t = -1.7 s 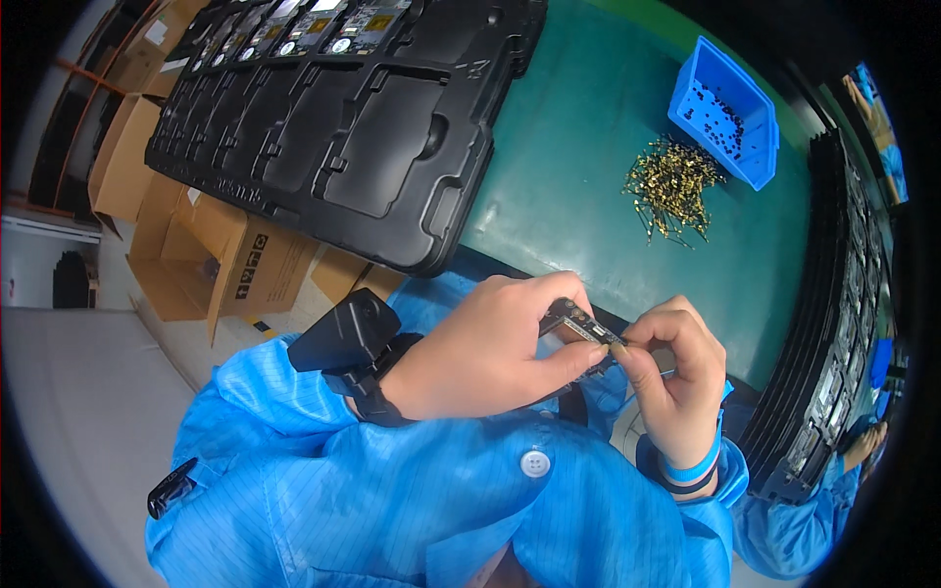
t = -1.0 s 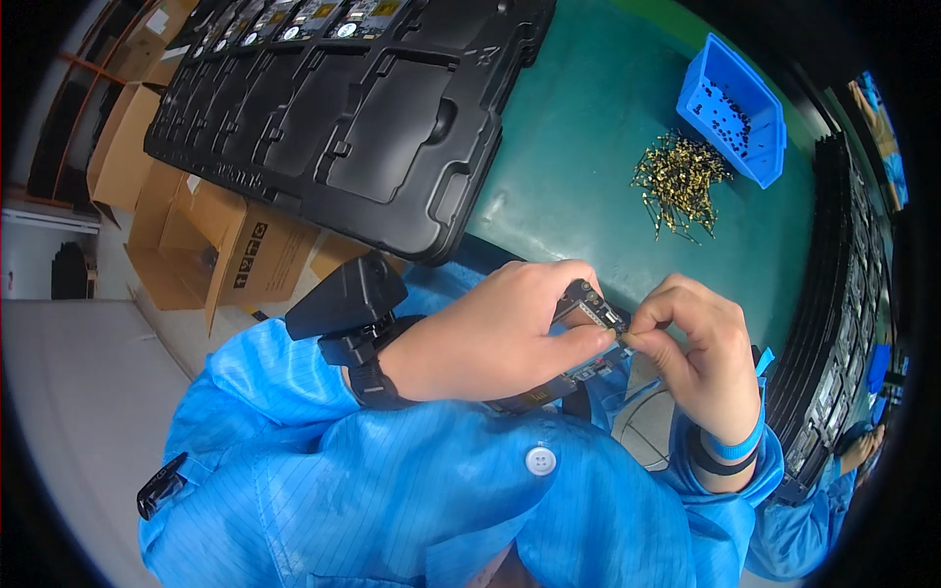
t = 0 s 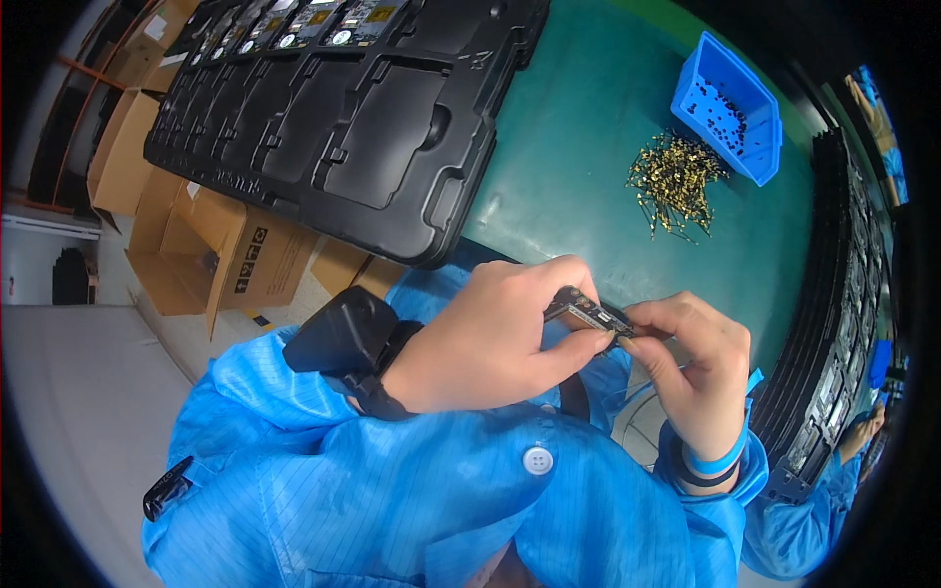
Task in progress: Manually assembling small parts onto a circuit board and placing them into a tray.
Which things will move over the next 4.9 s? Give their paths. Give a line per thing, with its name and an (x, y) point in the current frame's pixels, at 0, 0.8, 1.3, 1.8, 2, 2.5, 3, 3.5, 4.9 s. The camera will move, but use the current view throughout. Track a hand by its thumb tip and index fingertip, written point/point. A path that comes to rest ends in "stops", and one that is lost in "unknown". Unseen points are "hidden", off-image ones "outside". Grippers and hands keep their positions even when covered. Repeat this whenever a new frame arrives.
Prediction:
dark circuit board: (584, 316) (589, 352) (587, 358) (587, 361) (587, 363) (587, 361) (585, 364) (585, 333) (589, 330)
small gold wired component: (617, 338) (620, 358) (620, 364) (619, 367) (619, 368) (621, 366) (619, 367) (618, 354) (622, 355)
left hand: (593, 342)/(581, 315) (590, 365)/(585, 342) (589, 369)/(589, 346) (595, 373)/(594, 349) (597, 375)/(598, 352) (596, 373)/(600, 351) (595, 374)/(599, 352) (592, 363)/(595, 335) (595, 364)/(593, 334)
right hand: (627, 348)/(637, 322) (618, 373)/(635, 353) (618, 376)/(628, 352) (618, 379)/(627, 358) (618, 381)/(626, 360) (620, 380)/(629, 359) (620, 380)/(627, 357) (620, 363)/(634, 348) (622, 368)/(631, 354)

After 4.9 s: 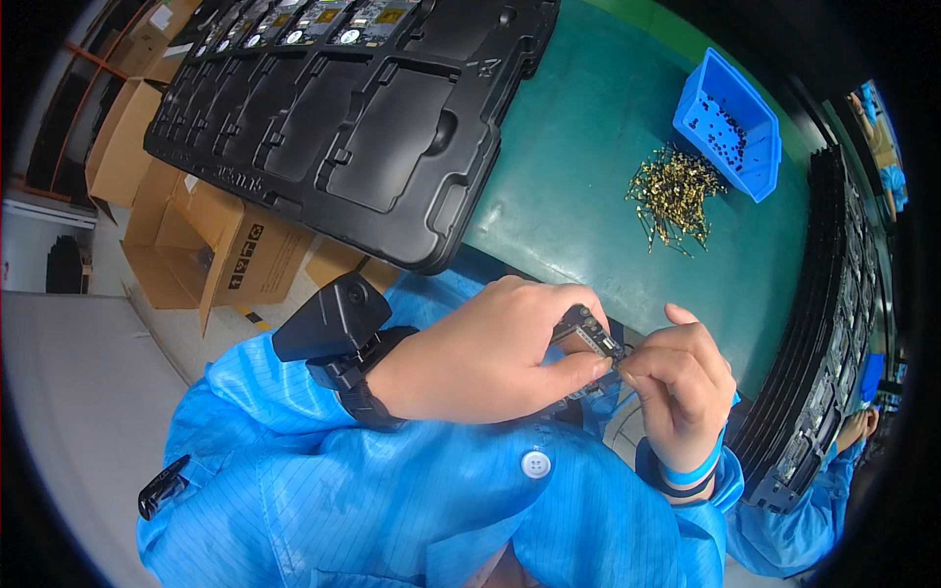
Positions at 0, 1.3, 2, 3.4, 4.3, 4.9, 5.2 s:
dark circuit board: (587, 340) (598, 338) (593, 344) (584, 382) (582, 391) stops
small gold wired component: (617, 365) (624, 363) (622, 367) (617, 386) (614, 397) stops
left hand: (592, 372)/(590, 344) (597, 368)/(595, 336) (597, 375)/(594, 341) (590, 390)/(594, 369) (595, 406)/(592, 383) stops
right hand: (617, 377)/(627, 364) (627, 367)/(637, 361) (626, 370)/(636, 364) (605, 393)/(622, 372) (607, 410)/(621, 384) stops

